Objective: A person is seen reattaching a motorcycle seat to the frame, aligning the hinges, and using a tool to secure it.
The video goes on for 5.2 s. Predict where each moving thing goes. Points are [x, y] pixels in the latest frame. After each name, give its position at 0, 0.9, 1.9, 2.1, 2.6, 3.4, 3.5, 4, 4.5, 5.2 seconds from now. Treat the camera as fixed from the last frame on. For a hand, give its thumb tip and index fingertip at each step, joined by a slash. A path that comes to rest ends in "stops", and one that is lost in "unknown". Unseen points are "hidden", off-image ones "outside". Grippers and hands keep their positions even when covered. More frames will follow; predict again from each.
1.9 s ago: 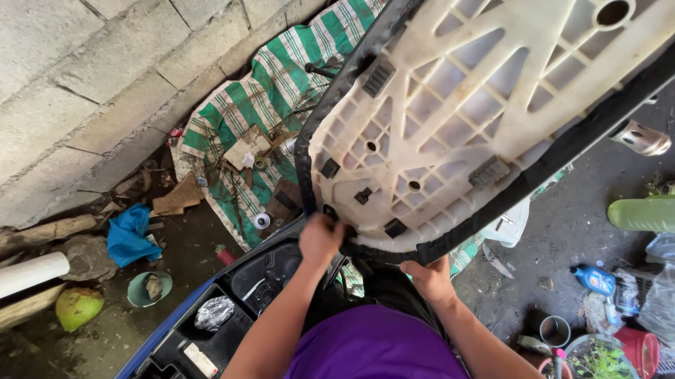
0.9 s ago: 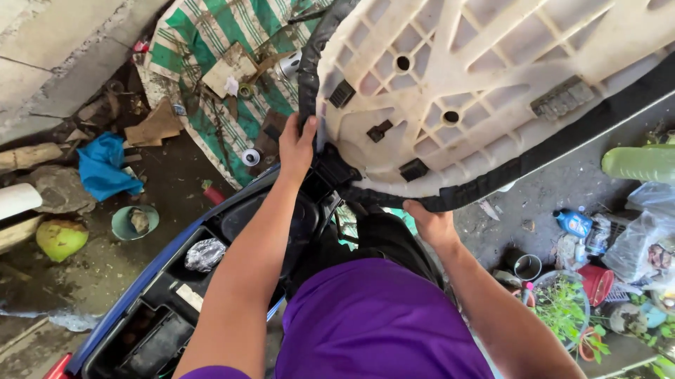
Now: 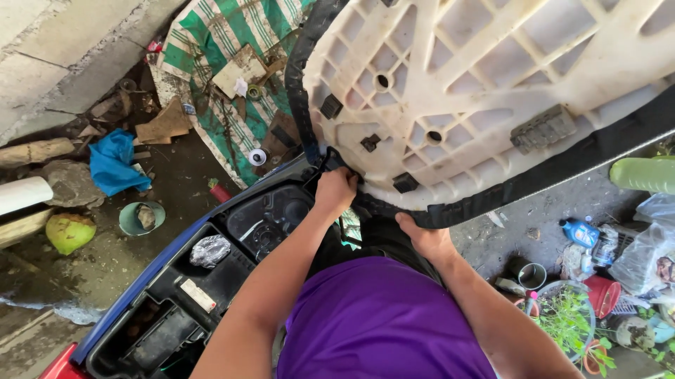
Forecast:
motorcycle seat with black cover and cream underside: [464, 95] [446, 121] [446, 121] [446, 121] hidden hidden hidden hidden hidden hidden
left hand: [353, 178]/[350, 182] [385, 226]/[377, 237] [558, 222]/[546, 206] [537, 186]/[511, 186] [479, 146]/[479, 138] outside outside [660, 1]/outside outside outside
right hand: [397, 215]/[401, 210] [416, 233]/[416, 222] [623, 243]/[571, 225] [645, 231]/[606, 218] outside/[658, 200] outside outside outside outside outside

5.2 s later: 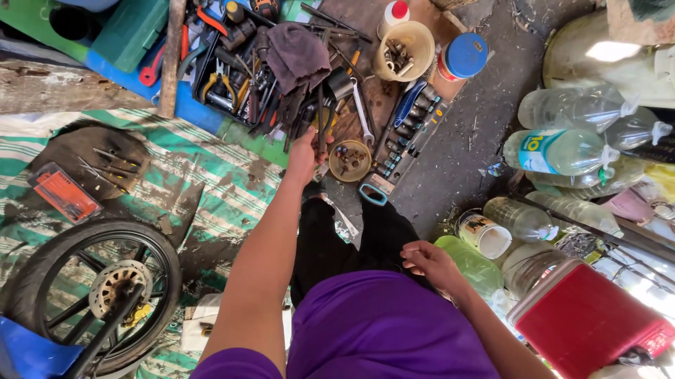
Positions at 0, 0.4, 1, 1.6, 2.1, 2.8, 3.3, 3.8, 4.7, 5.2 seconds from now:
dark T-handle socket wrench: [321, 105] [323, 95] [322, 74] [317, 70] [308, 82] [311, 197] [419, 221] [424, 221] [441, 186] [422, 170]
left hand: [310, 128]/[331, 139] [313, 114]/[335, 122] [323, 111]/[336, 94] [323, 99]/[330, 88] [307, 98]/[313, 102] [286, 212]/[300, 209] [355, 203]/[380, 205] [356, 195]/[374, 203] [320, 176]/[325, 180] [295, 188]/[302, 192]
right hand: [405, 253]/[403, 248] [401, 254]/[400, 251] [400, 256]/[397, 251] [398, 255]/[395, 251] [397, 256]/[393, 253] [459, 184]/[477, 163] [452, 211]/[454, 217] [461, 214]/[463, 219] [469, 205]/[470, 203] [444, 183]/[446, 181]

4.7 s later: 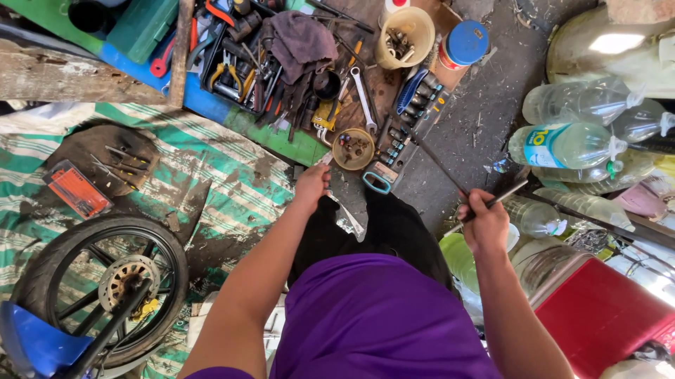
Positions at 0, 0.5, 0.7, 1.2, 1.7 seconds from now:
dark T-handle socket wrench: [447, 175] [429, 158] [435, 153] [436, 171] [431, 173]
left hand: [324, 164]/[329, 167] [300, 176]/[307, 179] [299, 177]/[306, 181] [303, 176]/[309, 180] [306, 176]/[310, 183]
right hand: [476, 195]/[477, 193] [451, 172]/[453, 170] [461, 176]/[463, 174] [463, 189]/[467, 189] [461, 193]/[464, 192]

